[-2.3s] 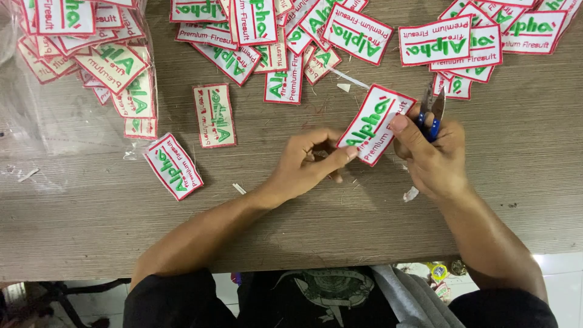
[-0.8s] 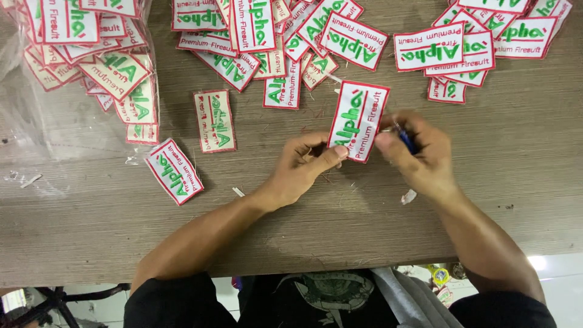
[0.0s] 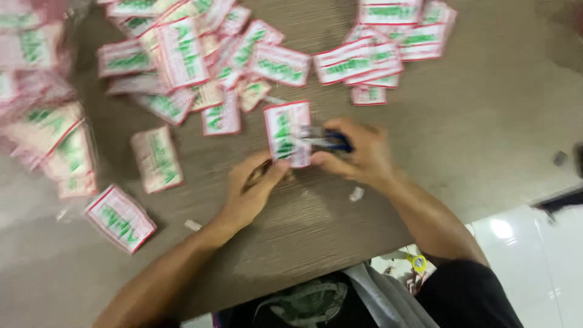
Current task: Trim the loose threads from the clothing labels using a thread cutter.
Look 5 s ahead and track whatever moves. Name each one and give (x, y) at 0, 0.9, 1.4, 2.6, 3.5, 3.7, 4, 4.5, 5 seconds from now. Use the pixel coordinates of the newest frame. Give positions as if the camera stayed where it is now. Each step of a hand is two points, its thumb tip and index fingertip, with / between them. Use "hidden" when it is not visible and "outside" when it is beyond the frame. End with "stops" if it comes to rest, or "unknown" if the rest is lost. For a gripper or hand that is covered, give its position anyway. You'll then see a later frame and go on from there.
blue thread cutter: (326, 139) (452, 59) (430, 68) hidden (326, 95) (324, 118) (314, 134) (325, 122) (317, 132)
red-bordered Alpha clothing label: (289, 134) (415, 59) (373, 70) (391, 64) stops
red-bordered Alpha clothing label: (280, 65) (280, 65) (280, 65) (280, 65) (301, 90) (295, 115) (287, 133) (289, 139) (294, 146)
left hand: (287, 163)/(290, 160) (296, 192)/(304, 193) (301, 191)/(303, 193) (318, 114)/(308, 117) (265, 80)/(266, 76) (247, 96)/(257, 78) (245, 95)/(253, 93) (273, 124)/(276, 123) (286, 131)/(291, 131)
right hand: (313, 156)/(325, 130) (437, 47)/(438, 71) (419, 59)/(422, 68) (388, 78)/(381, 67) (307, 91)/(313, 90) (299, 112)/(305, 129) (293, 127)/(294, 141) (322, 126)/(324, 113) (298, 130)/(313, 127)

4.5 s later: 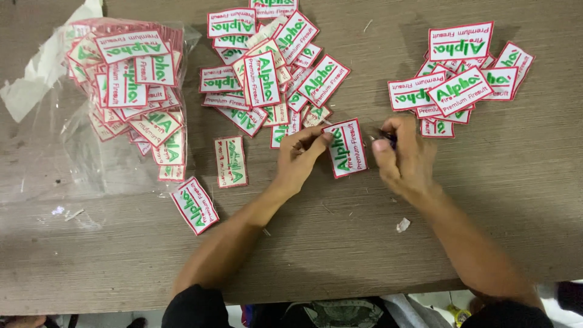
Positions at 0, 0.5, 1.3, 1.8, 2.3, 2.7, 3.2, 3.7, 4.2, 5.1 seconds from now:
blue thread cutter: (386, 138) (376, 145) (385, 141) (386, 136) (383, 137) (382, 136) (381, 135) (379, 135) (377, 129) (373, 137)
red-bordered Alpha clothing label: (346, 149) (350, 156) (352, 149) (355, 144) (353, 146) (351, 147) (351, 146) (355, 139) (352, 143) (350, 139)
left hand: (336, 132)/(338, 132) (346, 141)/(352, 141) (306, 112)/(315, 107) (342, 131)/(345, 119) (349, 142)/(347, 130) (347, 143)/(344, 133) (343, 139)/(343, 127) (341, 135)/(341, 123) (346, 133)/(350, 124) (342, 129)/(340, 118)
right hand: (382, 141)/(386, 129) (358, 141)/(373, 140) (363, 137)/(367, 142) (364, 131)/(368, 137) (362, 133)/(368, 137) (361, 134)/(365, 137) (376, 135)/(380, 124) (365, 137)/(380, 129) (363, 136)/(378, 121) (360, 142)/(370, 129)

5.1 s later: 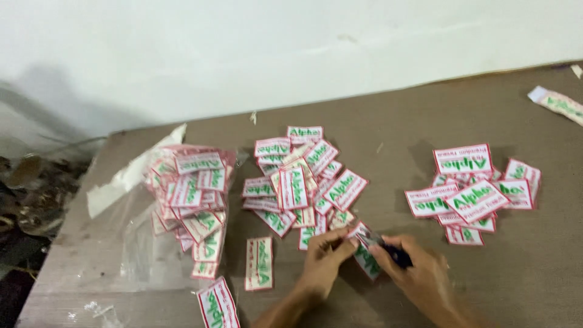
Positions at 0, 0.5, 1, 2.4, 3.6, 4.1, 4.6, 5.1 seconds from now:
blue thread cutter: (388, 249) (393, 235) (390, 223) (394, 214) (399, 240) (379, 243) stops
red-bordered Alpha clothing label: (366, 250) (365, 240) (367, 244) (367, 240) stops
right hand: (377, 253)/(385, 241) (381, 232)/(390, 227) (401, 224)/(391, 226) (407, 218)/(393, 219) (393, 241)/(396, 236) (369, 241)/(382, 237) stops

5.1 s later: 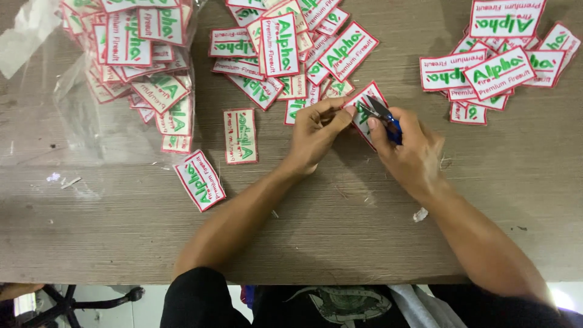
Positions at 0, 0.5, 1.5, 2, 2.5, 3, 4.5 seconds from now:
blue thread cutter: (384, 118) (383, 119) (375, 118) (374, 124) (384, 123) (389, 119) (416, 116)
left hand: (356, 108)/(357, 99) (353, 108)/(354, 100) (357, 109)/(356, 104) (351, 112)/(352, 114) (356, 112)/(357, 116) (353, 113)/(354, 102) (369, 115)/(361, 125)
right hand: (374, 116)/(388, 111) (370, 118)/(386, 112) (369, 117)/(375, 116) (364, 128)/(375, 117) (374, 126)/(383, 122) (378, 119)/(383, 118) (393, 108)/(390, 113)

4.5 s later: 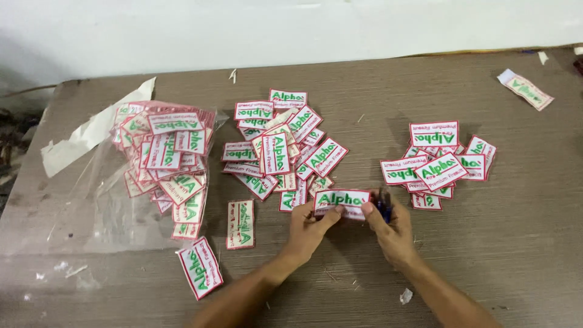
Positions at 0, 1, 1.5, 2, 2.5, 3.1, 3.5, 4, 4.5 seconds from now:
blue thread cutter: (384, 207) (371, 214) (369, 213) (371, 214) (373, 212) (369, 213) (380, 210) stops
red-bordered Alpha clothing label: (342, 204) (329, 211) stops
left hand: (346, 206)/(341, 215) (345, 206)/(331, 224) (352, 203)/(332, 210) (347, 210)/(338, 219) (346, 209)/(338, 219) (347, 211)/(338, 220) (341, 209)/(334, 217) (347, 207)/(331, 222) (346, 208)/(336, 217)
right hand: (365, 201)/(364, 205) (357, 212)/(360, 220) (356, 209)/(360, 221) (358, 207)/(362, 218) (358, 206)/(364, 221) (354, 208)/(362, 219) (371, 201)/(364, 209) (359, 205)/(361, 213) (361, 204)/(363, 214)

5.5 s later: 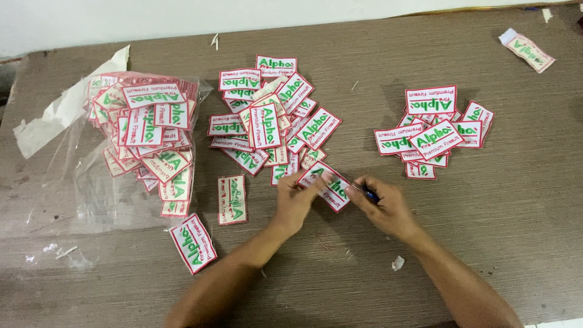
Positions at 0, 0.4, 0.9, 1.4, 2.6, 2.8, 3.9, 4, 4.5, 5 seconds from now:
blue thread cutter: (367, 192) (375, 185) (366, 186) (368, 188) (386, 183) (371, 188) (358, 190) (361, 192) (365, 192) (372, 185)
red-bordered Alpha clothing label: (326, 186) (335, 179) (335, 198) (331, 198) (334, 201) (339, 203) (332, 179) (332, 181) (325, 182) (326, 183)
left hand: (335, 176)/(329, 182) (333, 177)/(325, 192) (339, 191)/(339, 195) (339, 189)/(337, 194) (340, 192)/(337, 197) (344, 191)/(341, 195) (331, 187)/(330, 187) stops
right hand: (349, 190)/(352, 190) (357, 179)/(358, 190) (353, 188)/(366, 179) (355, 191)/(368, 182) (365, 185)/(372, 175) (353, 187)/(357, 186) (350, 190)/(359, 188) (349, 190)/(360, 188) (352, 191)/(365, 188) (360, 185)/(367, 186)

